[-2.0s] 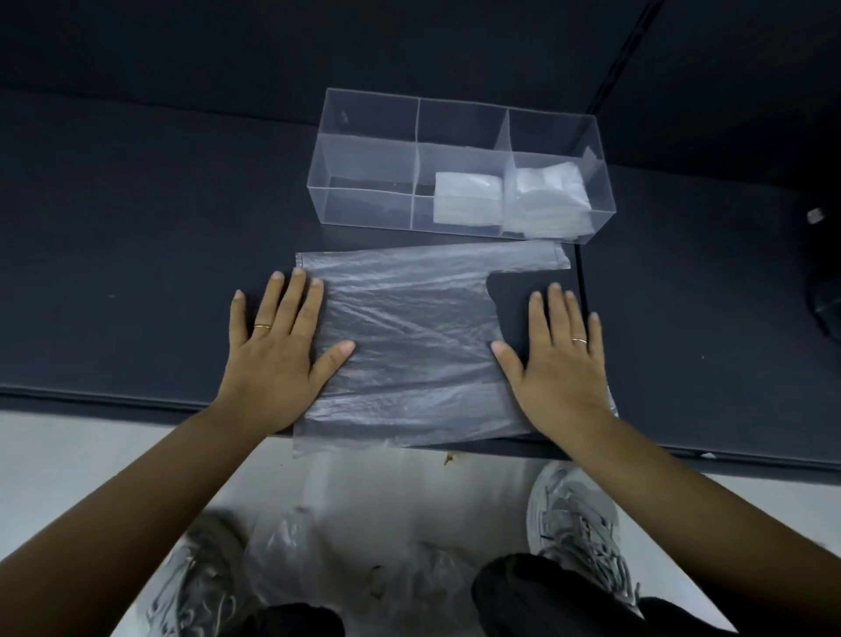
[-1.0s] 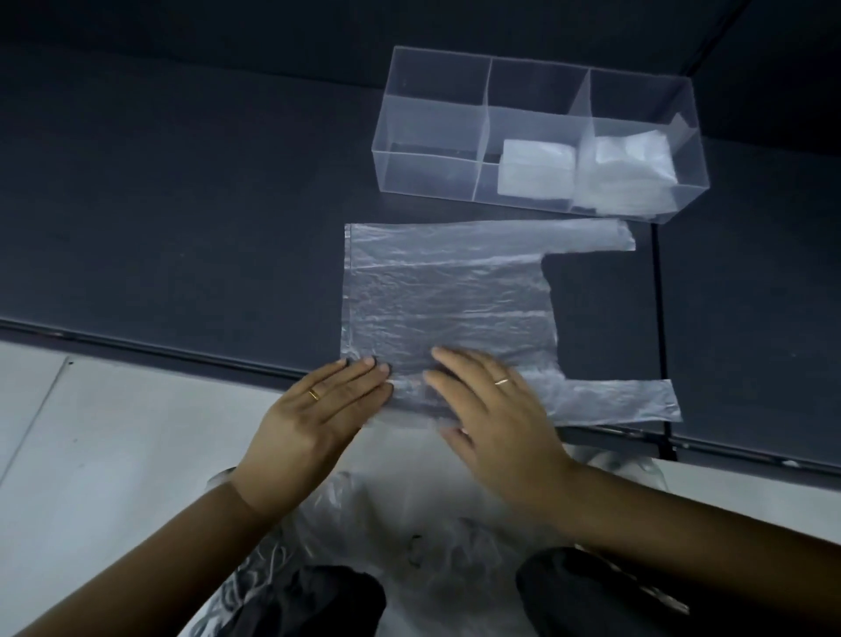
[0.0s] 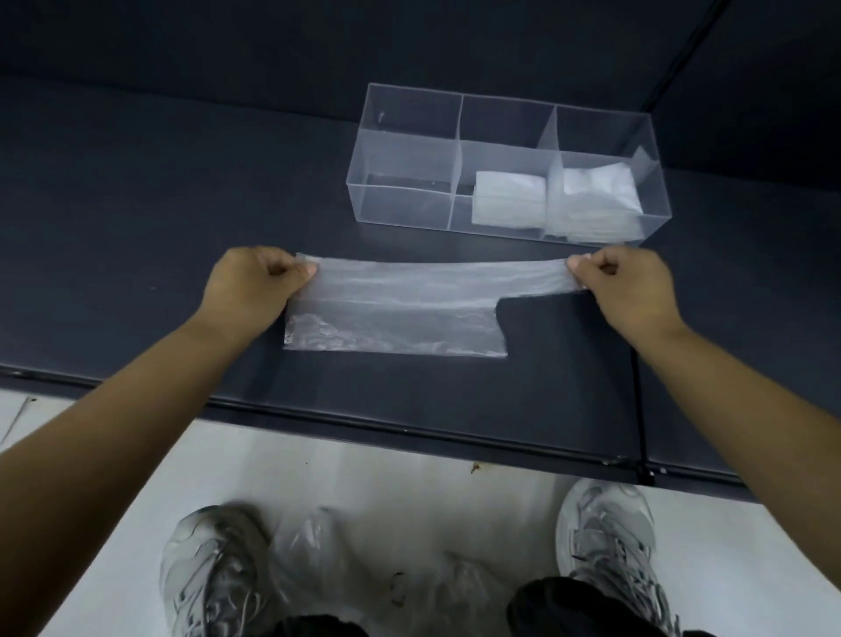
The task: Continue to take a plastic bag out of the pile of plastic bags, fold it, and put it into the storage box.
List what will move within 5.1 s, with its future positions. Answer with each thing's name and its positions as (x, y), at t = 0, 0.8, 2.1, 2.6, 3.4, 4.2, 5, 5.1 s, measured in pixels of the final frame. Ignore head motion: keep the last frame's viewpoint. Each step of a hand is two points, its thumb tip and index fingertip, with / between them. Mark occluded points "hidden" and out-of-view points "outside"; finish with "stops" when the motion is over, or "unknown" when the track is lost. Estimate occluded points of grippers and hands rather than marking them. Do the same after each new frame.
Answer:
translucent plastic bag: (414, 302) (407, 301) (420, 302) (421, 296) (435, 284) (446, 295) (438, 334) (435, 320)
left hand: (312, 266)/(305, 277) (401, 348)/(378, 282) (400, 342)/(407, 335) (267, 283)/(281, 292) (401, 349)/(379, 285) (408, 350)/(382, 291) (530, 364)/(557, 351) (503, 327)/(520, 329)
right hand: (570, 256)/(579, 282) (411, 320)/(419, 262) (451, 353)/(444, 319) (478, 280)/(485, 297) (388, 350)/(390, 287) (564, 273)/(570, 279) (577, 332)/(549, 301) (527, 379)/(493, 315)

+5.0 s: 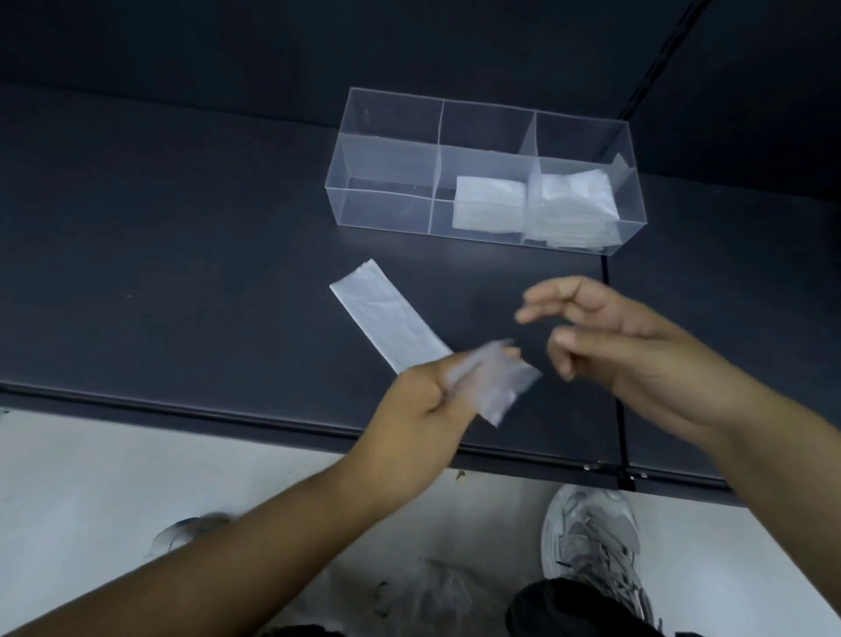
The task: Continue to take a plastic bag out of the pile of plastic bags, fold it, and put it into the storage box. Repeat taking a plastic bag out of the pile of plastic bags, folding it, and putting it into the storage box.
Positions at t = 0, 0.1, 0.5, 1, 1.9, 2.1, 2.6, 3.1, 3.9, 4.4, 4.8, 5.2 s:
translucent plastic bag: (414, 341) (413, 327) (421, 348) (410, 330) (416, 340) (410, 341) (417, 339) (406, 339) (497, 156) (486, 193) (481, 199) (490, 196)
left hand: (506, 371)/(533, 357) (479, 334)/(498, 336) (400, 289)/(422, 300) (463, 441)/(454, 345) (397, 311)/(413, 324) (349, 298)/(363, 302) (423, 368)/(396, 308) (427, 372)/(368, 294) (407, 225)/(398, 168) (408, 273)/(396, 180) (410, 332)/(387, 264) (360, 392)/(336, 332)
right hand: (552, 338)/(525, 307) (505, 385)/(471, 321) (467, 374)/(472, 365) (468, 373)/(475, 368) (440, 353)/(450, 342) (435, 351)/(448, 340) (422, 355)/(449, 326) (416, 354)/(434, 357) (518, 149)/(537, 138) (521, 186)/(528, 168) (492, 201)/(505, 192) (380, 596)/(383, 552)

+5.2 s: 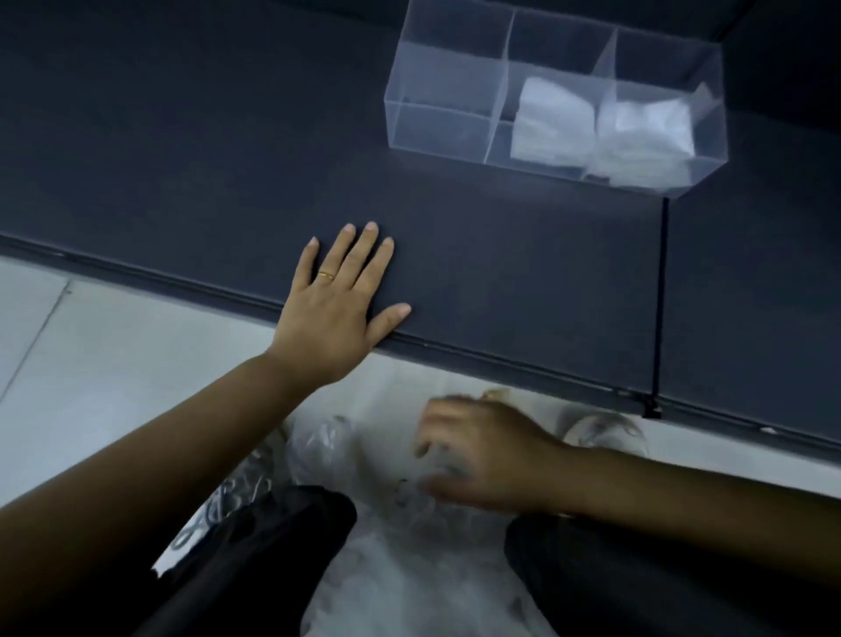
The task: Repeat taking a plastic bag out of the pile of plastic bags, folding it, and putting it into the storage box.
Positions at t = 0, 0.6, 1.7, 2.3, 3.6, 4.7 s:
translucent plastic bag: (447, 506) (431, 480) (496, 287) (421, 256) (471, 238) (422, 279)
left hand: (404, 303)/(382, 247) (396, 311)/(383, 253) (371, 232)/(394, 223) (502, 301)/(498, 193) (322, 82)/(346, 99) (404, 131)/(413, 155)
right hand: (412, 480)/(415, 447) (422, 516)/(442, 495) (626, 191)/(594, 217) (542, 240)/(539, 207) (606, 157)/(622, 146) (610, 142)/(556, 170)

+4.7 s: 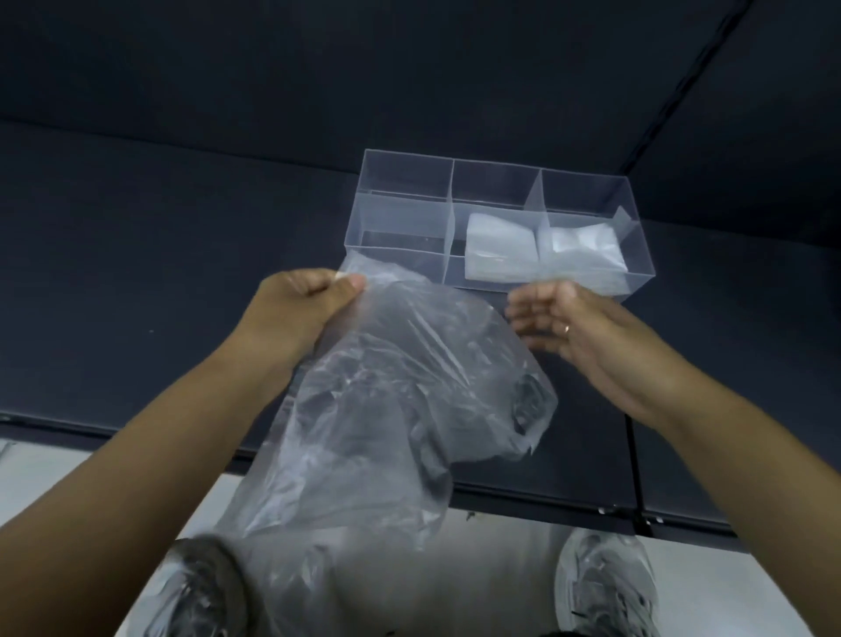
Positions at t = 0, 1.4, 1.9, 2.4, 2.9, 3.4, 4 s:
translucent plastic bag: (394, 394) (387, 371) (408, 370) (421, 382) (452, 400) (449, 398) (424, 403)
left hand: (363, 275)/(372, 293) (267, 373)/(292, 399) (312, 433)/(314, 423) (334, 470)/(319, 429) (378, 365)/(374, 306) (385, 364)/(361, 305) (354, 514)/(368, 501)
right hand: (547, 285)/(506, 301) (500, 431)/(524, 411) (578, 412)/(583, 381) (609, 426)/(621, 413) (355, 371)/(364, 314) (550, 355)/(581, 312) (456, 477)/(455, 481)

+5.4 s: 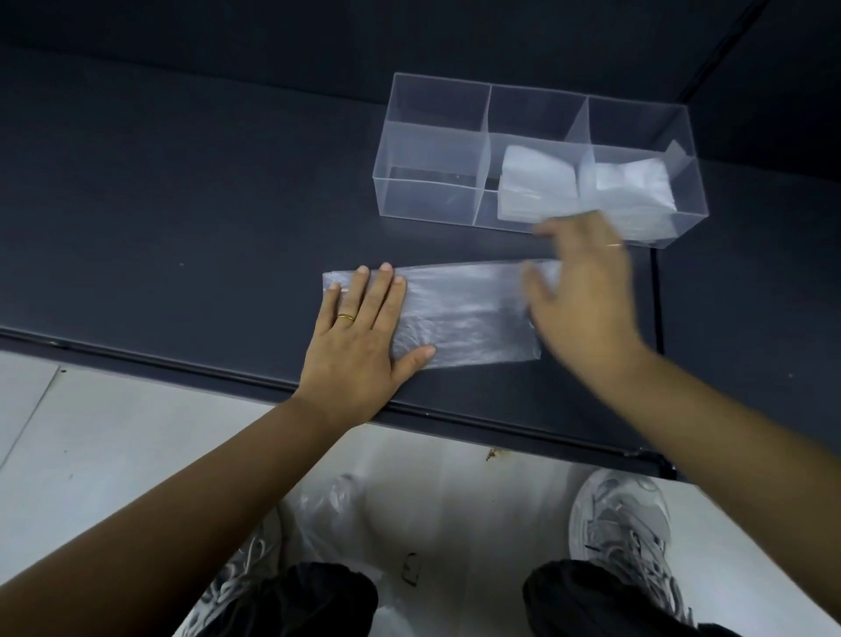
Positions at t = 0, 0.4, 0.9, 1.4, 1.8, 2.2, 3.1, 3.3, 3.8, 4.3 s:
translucent plastic bag: (447, 313) (449, 314) (454, 315) (454, 306) (450, 298) (441, 296) (452, 292) (459, 286) (465, 292) (486, 328)
left hand: (430, 344)/(396, 279) (427, 354)/(382, 279) (416, 370)/(379, 278) (422, 360)/(428, 328) (415, 343)/(429, 327) (330, 295)/(337, 304) (420, 338)/(379, 278) (415, 342)/(379, 278) (410, 339)/(372, 283) (414, 331)/(405, 262)
right hand: (534, 266)/(539, 232) (476, 311)/(490, 258) (528, 347)/(535, 313) (541, 332)/(547, 337) (480, 335)/(478, 332) (509, 281)/(515, 308) (502, 262)/(507, 239) (393, 350)/(394, 288) (578, 266)/(581, 249) (599, 356)/(606, 342)

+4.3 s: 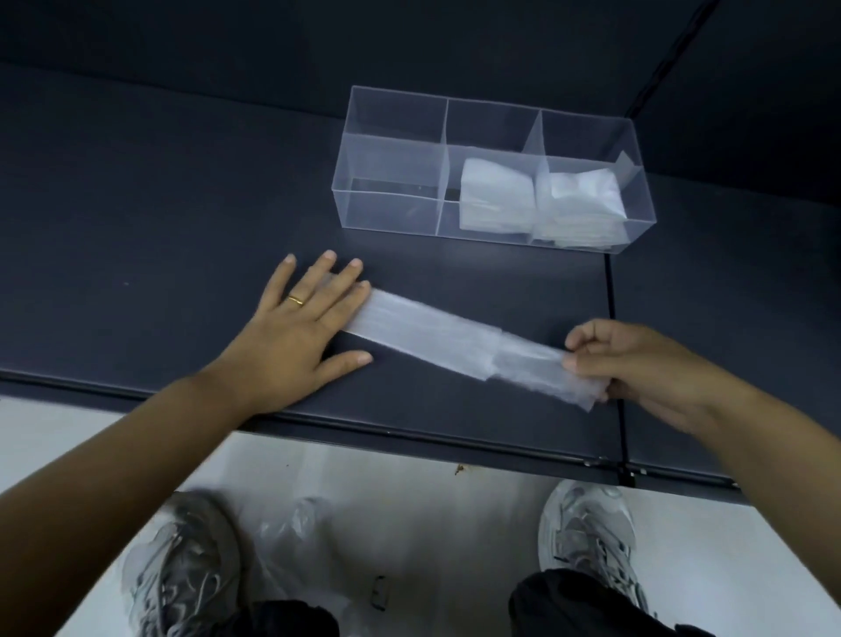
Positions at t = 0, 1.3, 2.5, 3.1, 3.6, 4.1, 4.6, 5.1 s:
translucent plastic bag: (447, 341) (405, 349) (386, 333) (392, 334) (389, 333) (481, 196) (497, 192) (508, 179)
left hand: (372, 348)/(365, 277) (324, 258)/(334, 247) (335, 296)/(333, 277) (396, 363)/(372, 301) (409, 350)/(353, 275) (440, 215)/(436, 181) (421, 258)/(401, 185) (303, 401)/(287, 335)
right hand: (559, 367)/(564, 352) (454, 376)/(462, 363) (417, 335)/(422, 324) (423, 335)/(438, 318) (406, 339)/(421, 334) (501, 192)/(517, 206) (513, 191)/(541, 169) (331, 566)/(328, 534)

